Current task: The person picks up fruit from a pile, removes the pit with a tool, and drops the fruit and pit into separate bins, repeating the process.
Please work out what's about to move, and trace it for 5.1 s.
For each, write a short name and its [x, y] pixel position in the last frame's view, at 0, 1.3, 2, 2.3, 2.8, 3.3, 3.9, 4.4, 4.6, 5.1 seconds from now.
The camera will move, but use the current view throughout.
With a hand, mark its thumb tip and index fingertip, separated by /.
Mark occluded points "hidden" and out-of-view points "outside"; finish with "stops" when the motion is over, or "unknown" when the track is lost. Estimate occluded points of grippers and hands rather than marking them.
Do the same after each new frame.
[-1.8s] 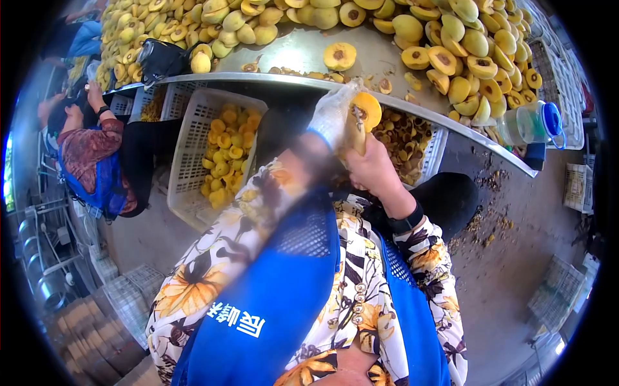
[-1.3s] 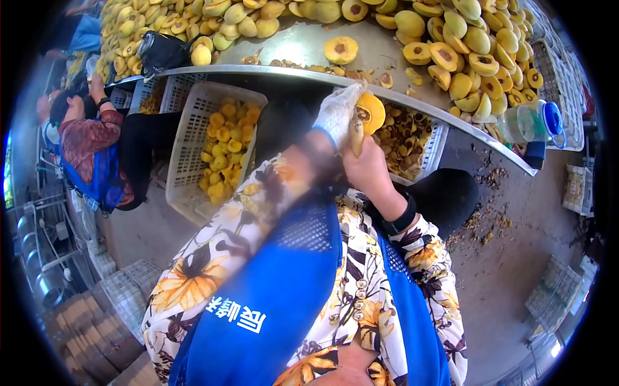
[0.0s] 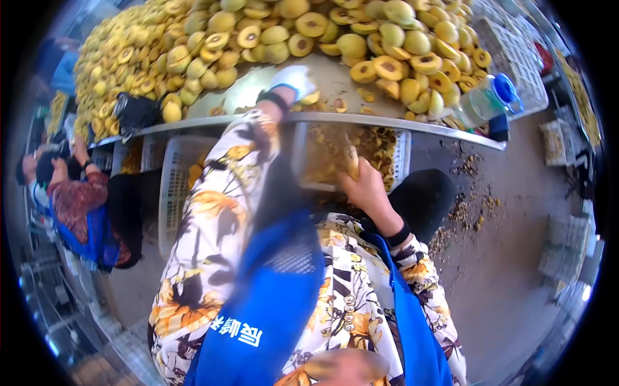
wooden-handled pitting tool: [351, 159] [414, 171] [413, 172] [396, 166] [401, 159] [403, 160] [400, 162] [394, 161] [398, 162] [401, 147]
yellow peach half: [308, 96] [391, 168] [413, 171] [398, 163] [378, 154] [392, 153] [381, 152] [383, 165] [389, 172] [399, 159]
left hand: [313, 88]/[304, 74] [371, 139]/[381, 147] [392, 143]/[396, 168] [379, 136]/[384, 145] [359, 128]/[363, 135] [372, 121]/[380, 135] [362, 128]/[363, 136] [364, 138]/[368, 145] [371, 146]/[381, 154] [372, 129]/[393, 135]
right hand: [342, 173]/[349, 166] [402, 191]/[400, 185] [405, 181]/[403, 179] [390, 175]/[390, 172] [393, 170]/[395, 167] [398, 167]/[398, 165] [393, 168]/[390, 164] [386, 169]/[384, 165] [393, 169]/[390, 169] [387, 154]/[383, 156]

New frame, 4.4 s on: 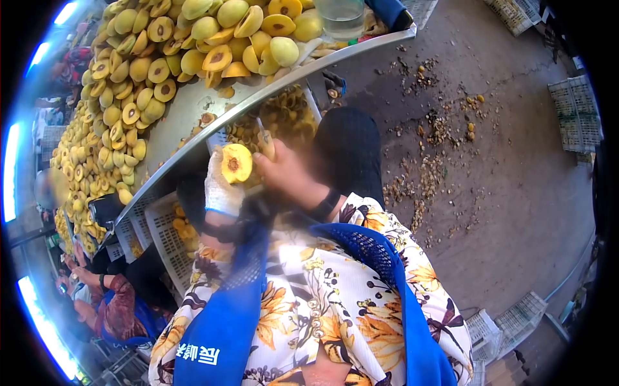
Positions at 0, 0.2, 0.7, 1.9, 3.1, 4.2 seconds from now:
wooden-handled pitting tool: [266, 143] [262, 144] [249, 131] [189, 187] [223, 176] [195, 133]
yellow peach half: [235, 163] [243, 166] [214, 161] [172, 172] [152, 214] hidden
yellow peach half: hidden hidden [227, 62] [227, 62] [227, 62] [227, 129]
left hand: [212, 148]/[231, 146] [224, 150]/[246, 146] [185, 151]/[212, 136] [157, 167]/[163, 160] [139, 208]/[147, 203] [165, 178]/[154, 154]
right hand: [256, 158]/[261, 151] [253, 158]/[262, 154] [236, 149]/[242, 149] [194, 202]/[199, 191] [225, 188]/[232, 178] [183, 150]/[190, 143]

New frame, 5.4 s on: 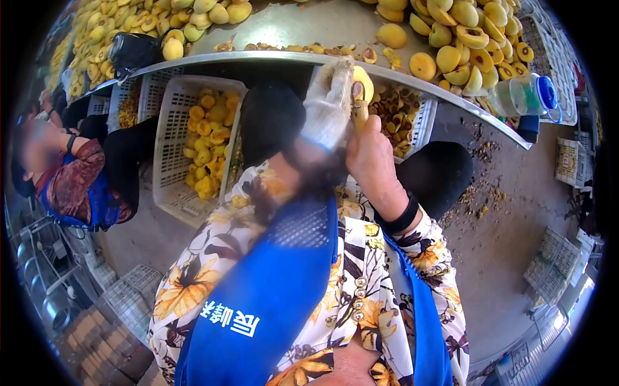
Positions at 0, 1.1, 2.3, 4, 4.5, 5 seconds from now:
wooden-handled pitting tool: [361, 111] [357, 106] [358, 113] [357, 116] [357, 127] [352, 129]
yellow peach half: [361, 87] [333, 80] [352, 93] [353, 94] [353, 95] [356, 100]
left hand: [351, 74]/[348, 62] [308, 57]/[329, 62] [357, 93]/[340, 71] [356, 96]/[347, 76] [356, 86]/[360, 76] [353, 88]/[358, 83]
right hand: [353, 135]/[365, 131] [347, 120]/[361, 112] [353, 136]/[364, 131] [354, 145]/[365, 135] [346, 144]/[353, 136] [338, 151]/[339, 142]

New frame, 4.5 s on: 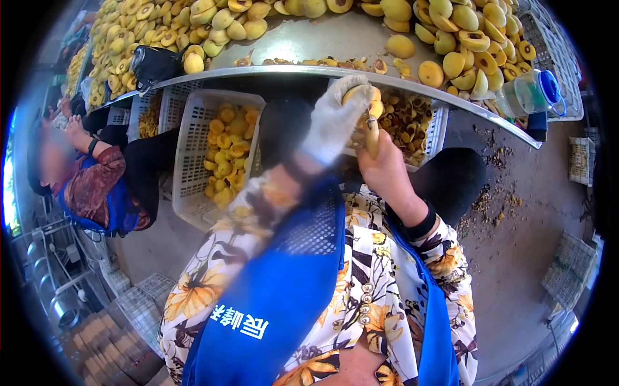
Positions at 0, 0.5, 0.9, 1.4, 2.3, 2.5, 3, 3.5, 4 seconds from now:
wooden-handled pitting tool: [370, 133] [365, 135] [365, 135] [361, 134] [401, 115] [401, 116] [404, 113] [408, 116] [441, 141]
yellow peach half: [366, 102] [368, 108] [370, 110] [372, 108] [333, 89] [322, 93] [350, 93] hidden hidden
yellow peach half: [400, 46] [400, 46] [400, 46] [400, 46] [400, 46] [400, 46] [400, 46] [400, 46] [413, 49]
left hand: [366, 93]/[371, 84] [365, 95]/[370, 91] [367, 92]/[371, 90] [361, 88]/[369, 87] [340, 83]/[343, 77] [323, 74]/[339, 78] [303, 63]/[343, 70] [234, 69]/[228, 66] [420, 50]/[418, 44]
right hand: [361, 149]/[367, 142] [353, 155]/[354, 147] [353, 156]/[356, 148] [345, 158]/[350, 152] [379, 134]/[382, 127] [377, 131]/[380, 125] [382, 128]/[385, 121] [390, 130]/[392, 124] [424, 145]/[435, 135]

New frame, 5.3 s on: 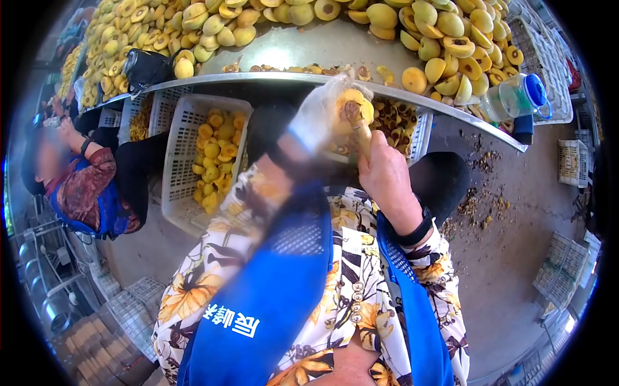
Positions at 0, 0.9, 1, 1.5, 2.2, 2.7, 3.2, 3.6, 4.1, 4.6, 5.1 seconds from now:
wooden-handled pitting tool: [363, 135] [357, 130] [353, 130] [347, 133] [364, 136] [407, 142] [412, 116] [378, 117] [388, 126] [372, 130] [360, 137]
yellow peach half: [354, 109] [340, 104] [345, 103] [354, 113] [247, 113] hidden hidden hidden hidden hidden hidden
yellow peach half: [414, 80] [414, 80] [414, 80] [414, 80] [414, 80] [423, 88] [376, 72] [356, 95] [359, 125] [353, 106] [356, 116]
left hand: [371, 106]/[364, 93] [347, 88]/[355, 89] [342, 87]/[345, 86] [343, 86]/[354, 94] [223, 94]/[252, 97] [431, 86]/[421, 72] [367, 44]/[390, 58] [357, 80]/[361, 74] [366, 121]/[381, 107] [350, 96]/[349, 89] [364, 112]/[364, 98]
right hand: [362, 155]/[371, 146] [347, 145]/[351, 140] [345, 145]/[348, 142] [334, 159]/[335, 154] [355, 157]/[356, 154] [392, 154]/[392, 153] [400, 124]/[408, 112] [370, 133]/[382, 128] [374, 139]/[382, 134] [365, 145]/[377, 142] [357, 158]/[368, 154]

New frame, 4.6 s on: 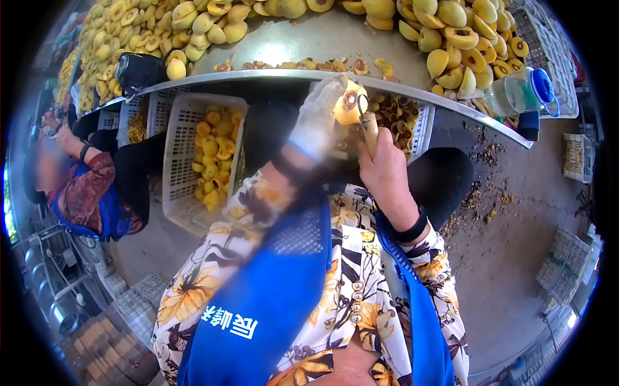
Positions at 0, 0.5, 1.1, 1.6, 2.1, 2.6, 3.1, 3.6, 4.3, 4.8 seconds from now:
wooden-handled pitting tool: [368, 128] [356, 137] [349, 139] [348, 140] [368, 134] [355, 99] [367, 130] [359, 129] [373, 137] [354, 144]
yellow peach half: [349, 102] [352, 115] [353, 115] [354, 116] [310, 89] [335, 101] [295, 95] hidden hidden hidden
bunch of yellow peach halves: hidden hidden hidden hidden hidden hidden [417, 20] [417, 20] [424, 32] [315, 32]
left hand: [345, 93]/[345, 85] [360, 111]/[360, 94] [343, 85]/[353, 90] [353, 94]/[355, 92] [331, 92]/[299, 73] [336, 104]/[338, 85] [317, 112]/[293, 83] [275, 30]/[268, 8] [465, 39]/[452, 29] [351, 65]/[357, 52]
right hand: [361, 145]/[374, 141] [354, 159]/[365, 154] [340, 154]/[344, 147] [337, 166]/[335, 159] [359, 148]/[370, 145] [338, 111]/[346, 110] [354, 136]/[360, 131] [367, 140]/[361, 134] [378, 149]/[376, 134] [367, 157]/[360, 142]

